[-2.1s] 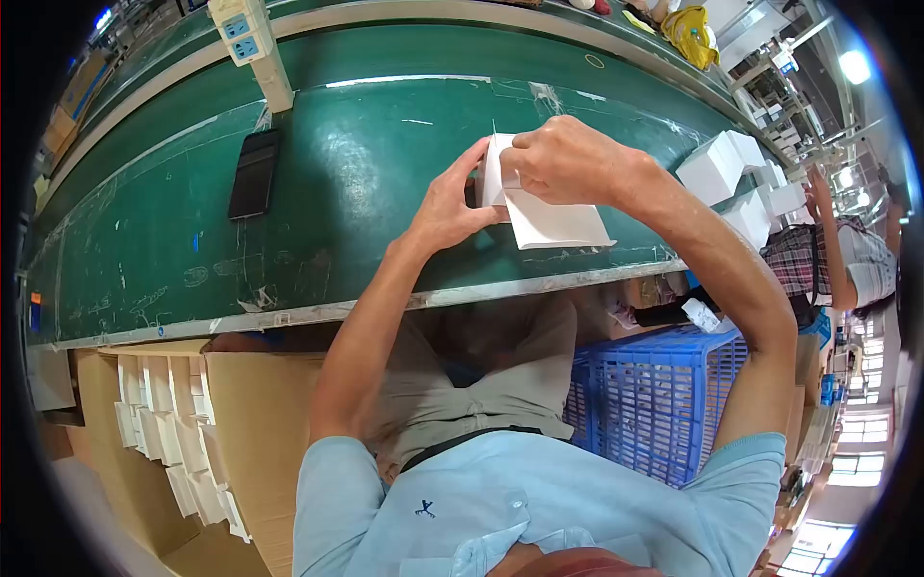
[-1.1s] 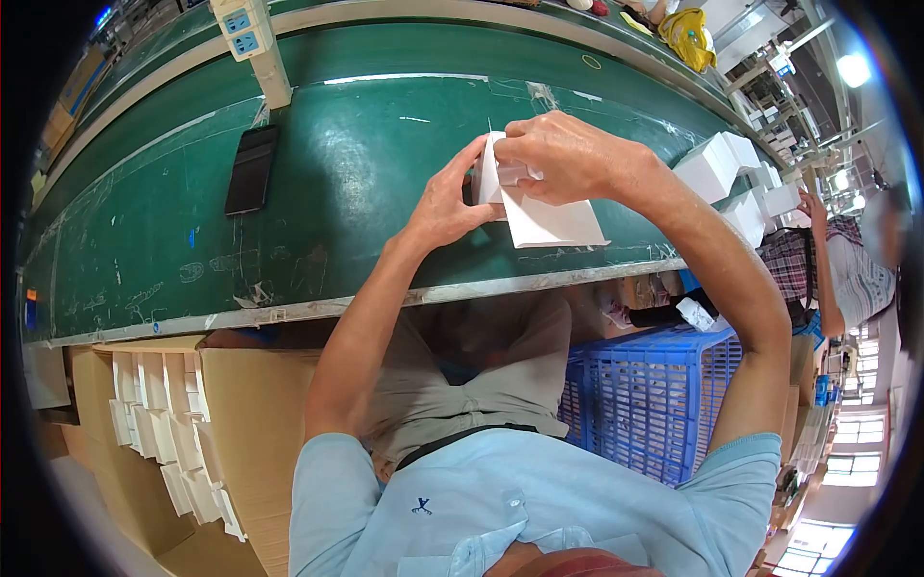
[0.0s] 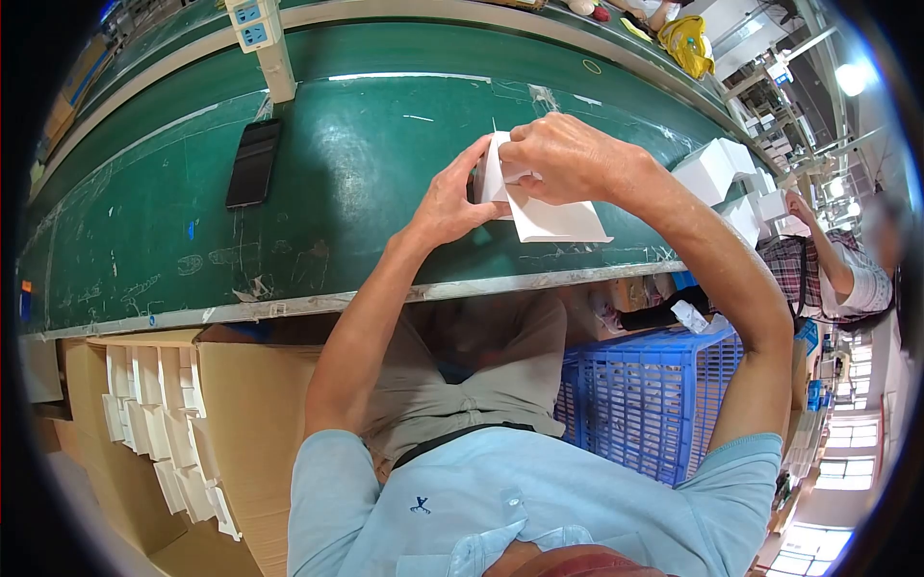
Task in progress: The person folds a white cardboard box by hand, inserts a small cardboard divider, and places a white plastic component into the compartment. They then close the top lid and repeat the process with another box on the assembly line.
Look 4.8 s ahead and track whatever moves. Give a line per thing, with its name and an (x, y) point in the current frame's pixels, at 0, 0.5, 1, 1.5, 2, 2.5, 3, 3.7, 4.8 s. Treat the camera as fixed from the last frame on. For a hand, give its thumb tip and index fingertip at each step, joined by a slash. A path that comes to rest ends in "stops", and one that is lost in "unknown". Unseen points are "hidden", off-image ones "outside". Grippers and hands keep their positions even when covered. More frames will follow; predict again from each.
right hand: (532, 177)/(520, 168) (527, 180)/(521, 168) (525, 170)/(501, 159) (536, 162)/(514, 134) (531, 162)/(528, 149) (537, 173)/(527, 160) (535, 172)/(539, 167) (517, 177)/(508, 169) (535, 171)/(535, 172)

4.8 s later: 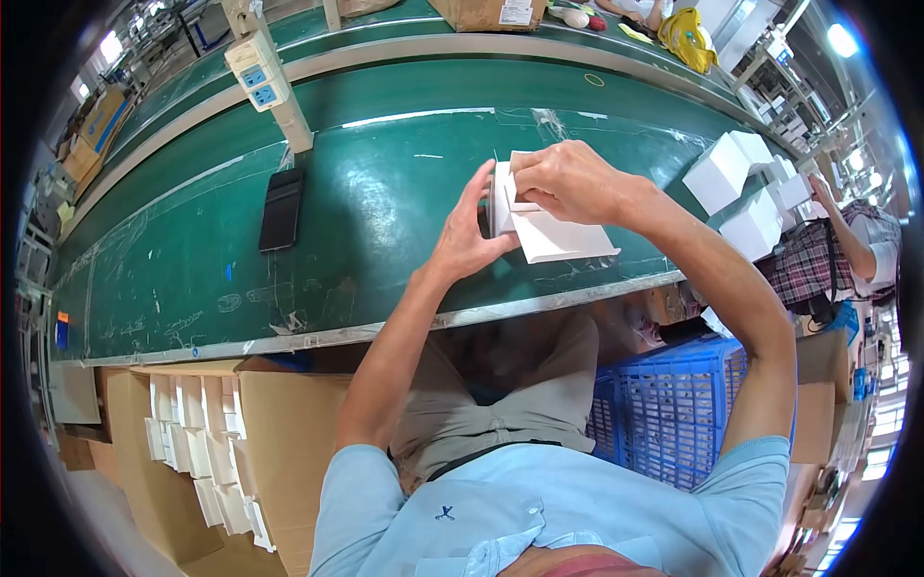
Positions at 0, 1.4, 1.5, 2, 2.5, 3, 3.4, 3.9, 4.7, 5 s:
white cardboard box with dividers: (543, 216) (598, 218) (598, 217) (585, 216) (576, 215) (575, 217) (579, 213) (585, 204) (584, 199) (590, 205)
white wrapped bulb-shaped component: hidden (570, 179) (566, 176) (545, 175) (533, 175) (535, 180) (565, 148) (732, 283) hidden hidden
left hand: (519, 237)/(491, 163) (517, 220)/(552, 200) (522, 221)/(546, 193) (503, 216)/(528, 195) (507, 205)/(524, 197) (510, 208)/(523, 199) (508, 211)/(523, 199) (506, 208)/(519, 193) (491, 202)/(519, 184) (496, 207)/(529, 167)
right hand: (532, 197)/(532, 198) (602, 168)/(595, 164) (598, 164)/(591, 160) (560, 152)/(561, 152) (545, 175)/(539, 168) (544, 186)/(529, 178) (574, 148)/(564, 129) (747, 290)/(748, 267) (703, 437)/(706, 434) (746, 408)/(748, 405)

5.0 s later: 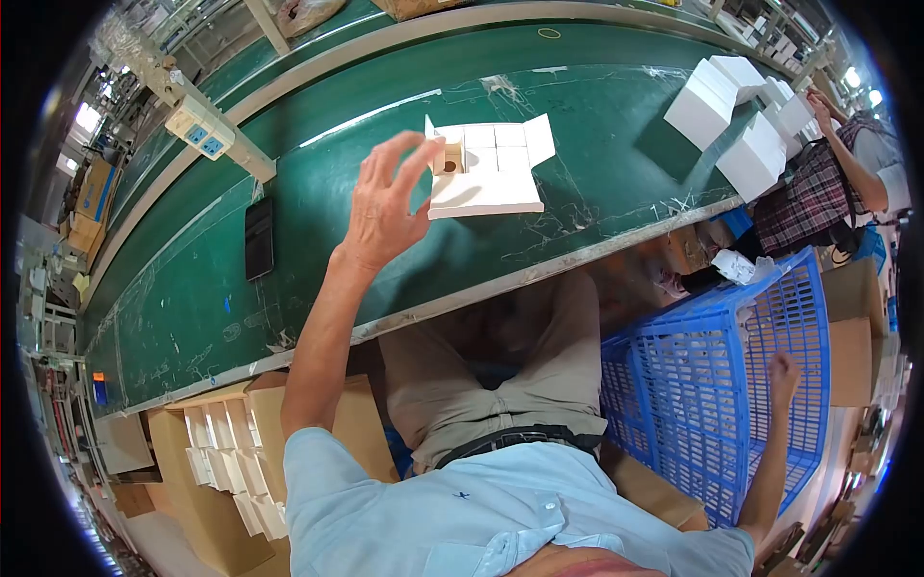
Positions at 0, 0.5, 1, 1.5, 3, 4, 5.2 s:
white cardboard box with dividers: (485, 166) (485, 166) (473, 192) stops
left hand: (430, 195)/(442, 148) (467, 208)/(433, 125) (450, 202)/(476, 150) (449, 204)/(440, 183) (449, 205)/(474, 191) (450, 206)/(474, 185) (457, 205)/(470, 192)
right hand: (774, 361)/(776, 357) (620, 202)/(611, 187) (501, 167)/(498, 165) (493, 181)/(480, 179) (501, 176)/(507, 170) (500, 176)/(501, 166) (506, 170)/(506, 165)

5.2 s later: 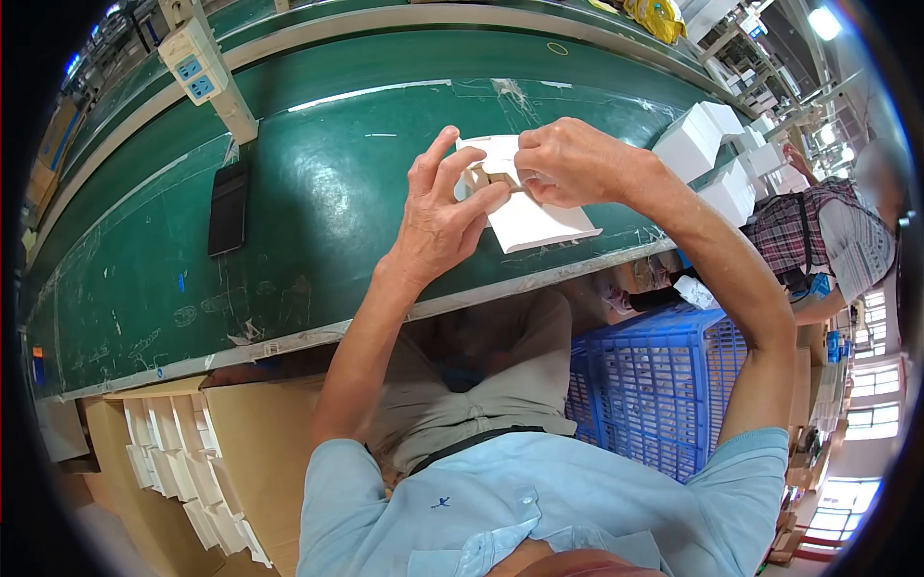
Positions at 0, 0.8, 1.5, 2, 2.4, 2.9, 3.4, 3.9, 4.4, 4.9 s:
left hand: (480, 204)/(505, 194) (467, 203)/(508, 193) (469, 202)/(507, 191) (477, 205)/(516, 183) (478, 210)/(523, 175) (481, 208)/(516, 177) (498, 216)/(467, 145) (494, 218)/(474, 152) stops

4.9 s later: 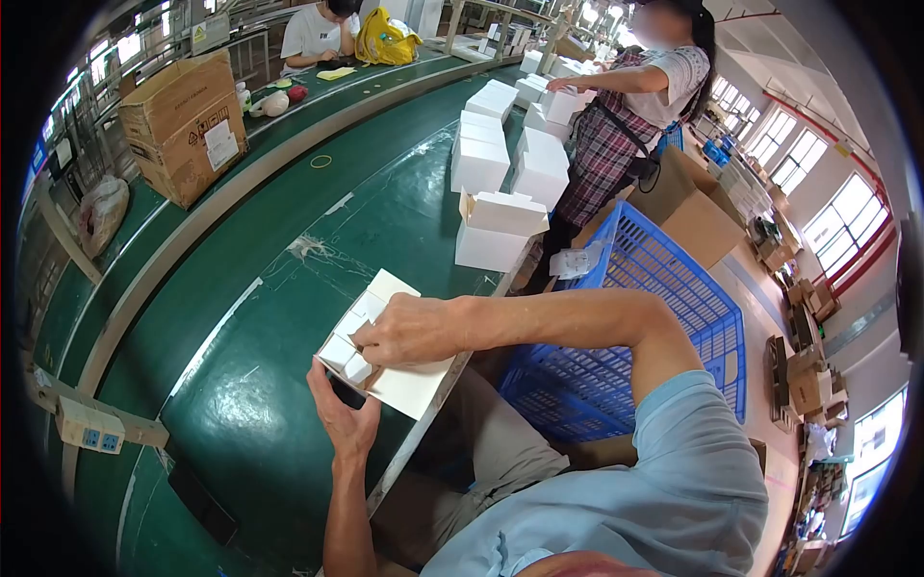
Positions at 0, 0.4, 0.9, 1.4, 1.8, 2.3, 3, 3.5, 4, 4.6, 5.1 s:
white cardboard box with dividers: (384, 351) (385, 352) (387, 355) (379, 356) (392, 362) (389, 361) (394, 348) (389, 368) (374, 365) (370, 376) (369, 375)
white wrapped bulb-shaped component: hidden hidden hidden hidden hidden (369, 346) (659, 266) hidden hidden hidden hidden
left hand: (371, 386)/(320, 350) (372, 389)/(322, 350) (378, 382)/(323, 351) (376, 388)/(319, 352) (378, 394)/(387, 364) (377, 386)/(383, 363) (375, 378)/(381, 358) (390, 423)/(397, 380) (405, 411)/(419, 379) (398, 411)/(405, 384) (394, 415)/(406, 382)
right hand: (391, 354)/(388, 347) (386, 346)/(380, 338) (380, 349)/(375, 342) (377, 344)/(372, 338) (379, 350)/(365, 341) (375, 350)/(370, 337) (681, 259)/(674, 254) (648, 325)/(647, 318) (481, 345)/(473, 337) (396, 347)/(395, 341) (396, 347)/(394, 341)

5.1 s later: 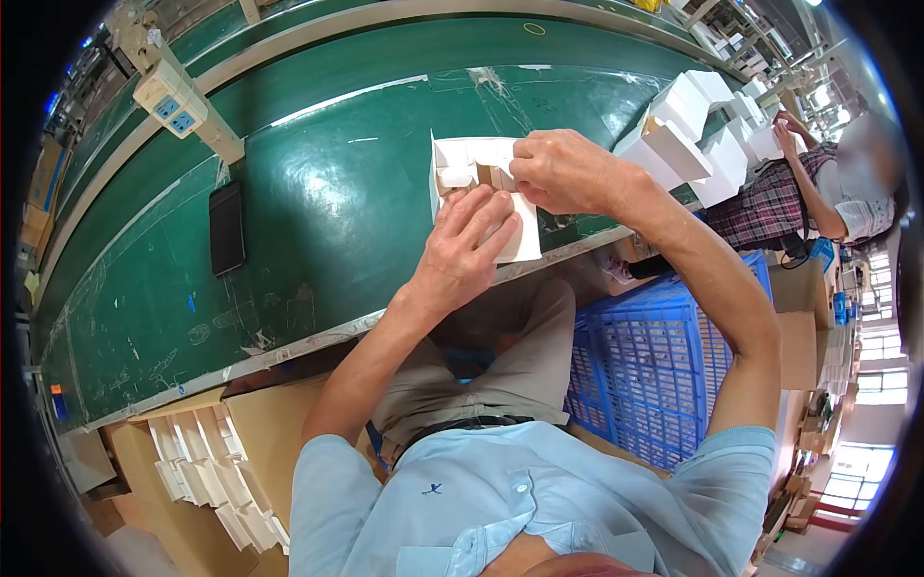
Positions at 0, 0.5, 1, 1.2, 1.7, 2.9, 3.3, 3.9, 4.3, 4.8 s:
right hand: (528, 186)/(531, 179) (524, 191)/(527, 181) (527, 181)/(530, 175) (524, 183)/(527, 175) (525, 189)/(526, 181) (525, 191)/(525, 179) (531, 186)/(525, 179) (524, 185)/(522, 181) (537, 167)/(527, 159) (537, 197)/(525, 184)

